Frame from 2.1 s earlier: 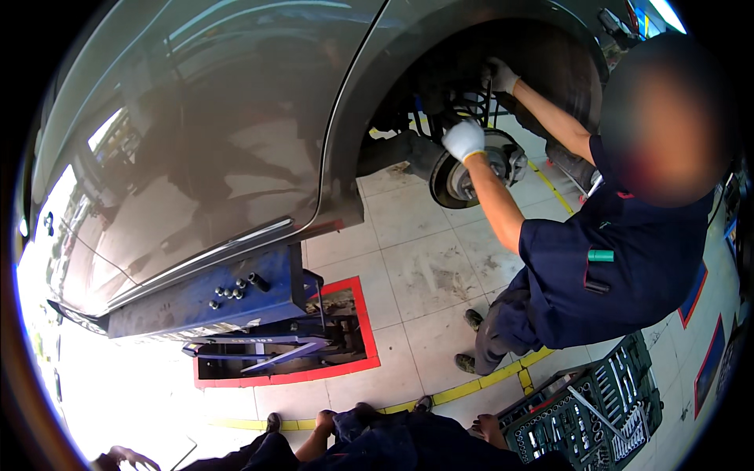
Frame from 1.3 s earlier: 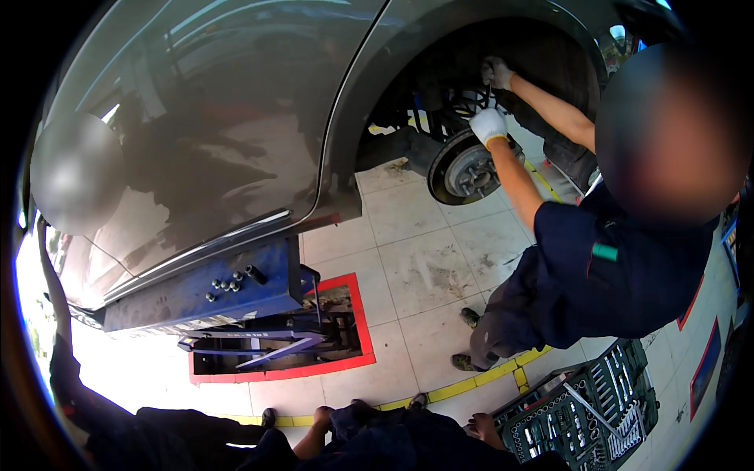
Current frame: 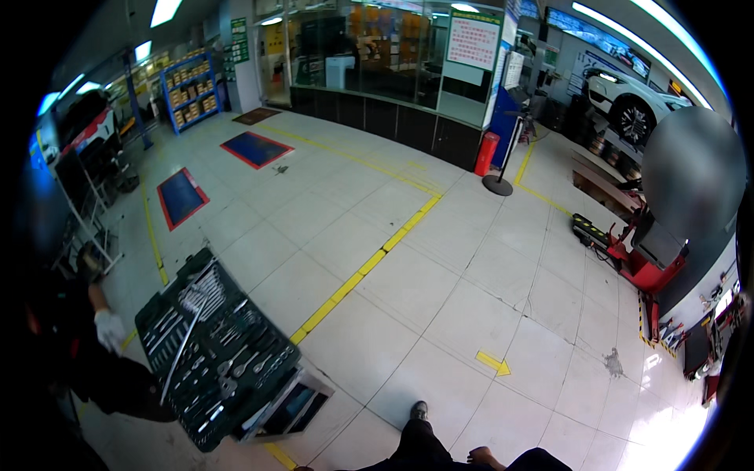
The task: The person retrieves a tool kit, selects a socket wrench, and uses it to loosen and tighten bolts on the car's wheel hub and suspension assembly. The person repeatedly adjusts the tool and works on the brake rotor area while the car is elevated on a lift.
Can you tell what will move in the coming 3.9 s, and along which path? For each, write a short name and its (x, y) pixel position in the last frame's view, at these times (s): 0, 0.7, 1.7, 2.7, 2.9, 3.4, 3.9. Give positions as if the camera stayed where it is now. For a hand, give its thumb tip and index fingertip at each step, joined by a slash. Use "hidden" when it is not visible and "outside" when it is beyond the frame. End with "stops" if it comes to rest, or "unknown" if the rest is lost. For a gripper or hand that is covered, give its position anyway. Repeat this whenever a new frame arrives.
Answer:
left hand: (315, 459)/(319, 463) (390, 321)/(389, 325) (496, 200)/(496, 204) (542, 173)/(543, 175) (541, 155)/(542, 157) (543, 140)/(543, 142) (541, 126)/(542, 127)
right hand: (469, 457)/(470, 456) (520, 321)/(516, 325) (563, 211)/(561, 213) (577, 155)/(577, 156) (576, 159)/(575, 161) (575, 152)/(576, 153) (568, 139)/(568, 140)

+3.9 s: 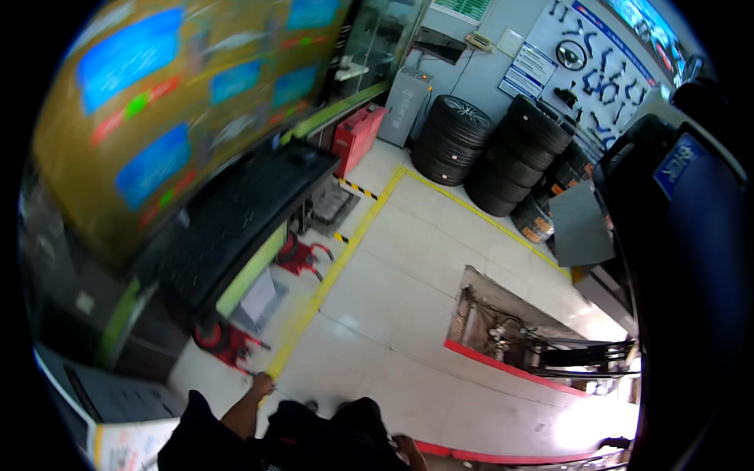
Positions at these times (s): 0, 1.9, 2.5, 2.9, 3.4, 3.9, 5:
long black plastic tool case: (545, 114) (545, 114) (563, 111) (540, 113) (465, 142) (458, 182) outside
left hand: (267, 377)/(268, 378) (530, 110)/(531, 104) (544, 104)/(546, 95) (512, 115)/(514, 101) (468, 146)/(460, 153) (472, 187)/(456, 200) outside
right hand: (385, 437)/(384, 433) (566, 151)/(573, 153) (585, 130)/(591, 130) (561, 119)/(559, 117) (462, 118)/(454, 119) (451, 163)/(433, 168) outside

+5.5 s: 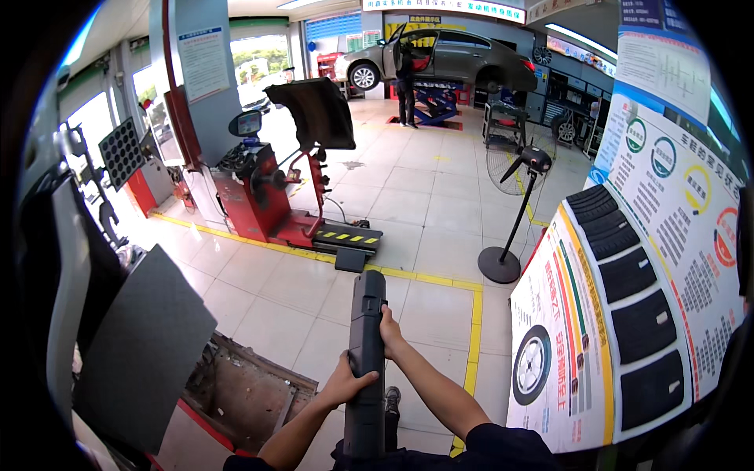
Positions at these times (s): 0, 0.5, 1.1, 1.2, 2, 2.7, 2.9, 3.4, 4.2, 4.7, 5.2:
long black plastic tool case: (366, 363) (433, 201) (428, 138) (430, 133) (437, 113) (474, 97) (483, 96) (495, 96) stops
left hand: (375, 375)/(347, 354) (439, 206)/(421, 201) (426, 135)/(428, 142) (430, 130)/(430, 137) (441, 114)/(433, 118) (474, 99)/(474, 102) (482, 97)/(483, 101) (492, 96)/(495, 100) (500, 98)/(502, 98) stops
right hand: (384, 306)/(367, 316) (443, 176)/(437, 186) (419, 128)/(418, 130) (424, 123)/(425, 125) (449, 118)/(448, 117) (478, 98)/(479, 96) (486, 96)/(487, 95) (501, 95)/(503, 97) (509, 92)/(508, 92) (498, 93)/(497, 93) (497, 91)/(496, 91)

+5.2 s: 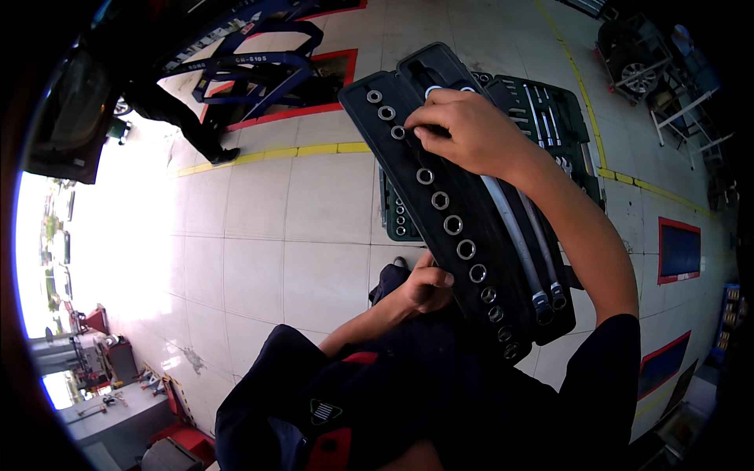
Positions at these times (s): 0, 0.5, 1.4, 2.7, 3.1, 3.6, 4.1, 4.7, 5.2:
long black plastic tool case: (471, 210) (468, 217) (476, 223) (423, 187) (417, 190) (421, 191) (421, 192) (435, 195) (441, 210)
long chrome flex-head ratchet wrench: (504, 212) (504, 212) (504, 212) (504, 212) (504, 212) (504, 212) (444, 169) (453, 174) (488, 199)
large chrome socket: (495, 314) (495, 314) (495, 314) (472, 258) hidden hidden hidden hidden (579, 287)
left hand: (443, 285)/(474, 241) (434, 277)/(465, 240) (440, 271)/(465, 231) (404, 233)/(424, 193) (404, 241)/(421, 202) (402, 246)/(418, 208) (402, 249)/(420, 207) (414, 251)/(434, 211) (417, 267)/(441, 230)
right hand: (426, 137)/(420, 124) (410, 158)/(417, 150) (416, 147)/(418, 143) (478, 279)/(482, 271) (577, 222)/(576, 233) (533, 272)/(549, 241) (536, 283)/(543, 263) (525, 300)/(542, 279) (589, 331)/(592, 315)

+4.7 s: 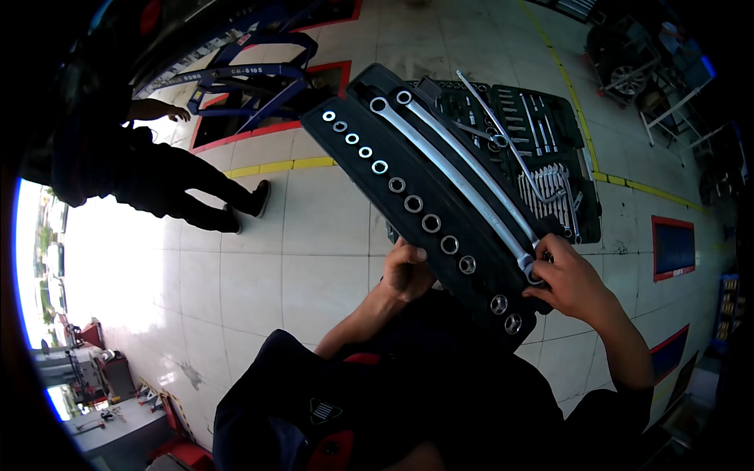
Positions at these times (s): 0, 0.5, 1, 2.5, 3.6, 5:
long black plastic tool case: (439, 200) (445, 215) (509, 289) hidden (579, 329) hidden
long chrome flex-head ratchet wrench: (455, 180) (488, 191) (663, 373) (516, 456) (600, 409) (186, 181)
large chrome socket: hidden (580, 279) hidden hidden hidden (224, 163)
left hand: (422, 255)/(438, 217) (424, 271)/(445, 234) (480, 346)/(497, 317) (457, 221)/(461, 217) (569, 398)/(558, 402) (166, 190)/(172, 185)
right hand: (530, 296)/(544, 276) (596, 316)/(596, 302) unknown

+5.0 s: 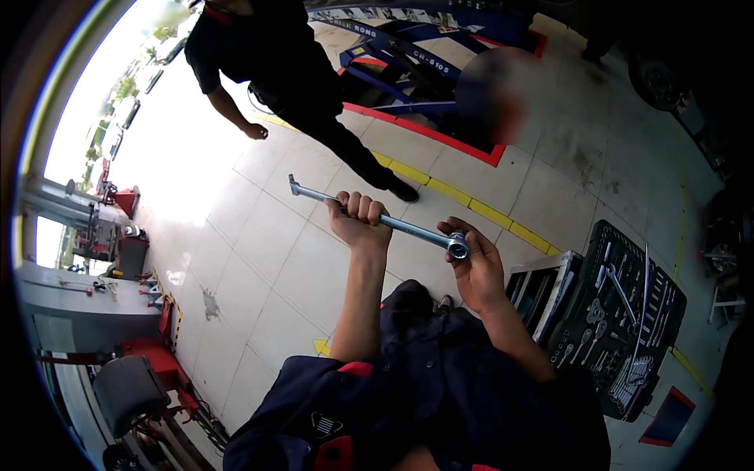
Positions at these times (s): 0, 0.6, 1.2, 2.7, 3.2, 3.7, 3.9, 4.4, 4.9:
long chrome flex-head ratchet wrench: (377, 218) (520, 131) (614, 112) hidden hidden (690, 67) (688, 66) (687, 65) (685, 60)
large chrome socket: (458, 250) (574, 149) (623, 97) (685, 59) (681, 72) hidden hidden hidden hidden
left hand: (328, 198)/(347, 205) (497, 120)/(511, 126) (624, 96)/(628, 96) (673, 60)/(673, 65) (663, 79)/(665, 81) (658, 77)/(660, 82) (657, 76)/(656, 79) (653, 74)/(655, 82) (661, 75)/(662, 82)
right hand: (475, 230)/(454, 220) (573, 157)/(573, 157) (629, 95)/(624, 91) unknown

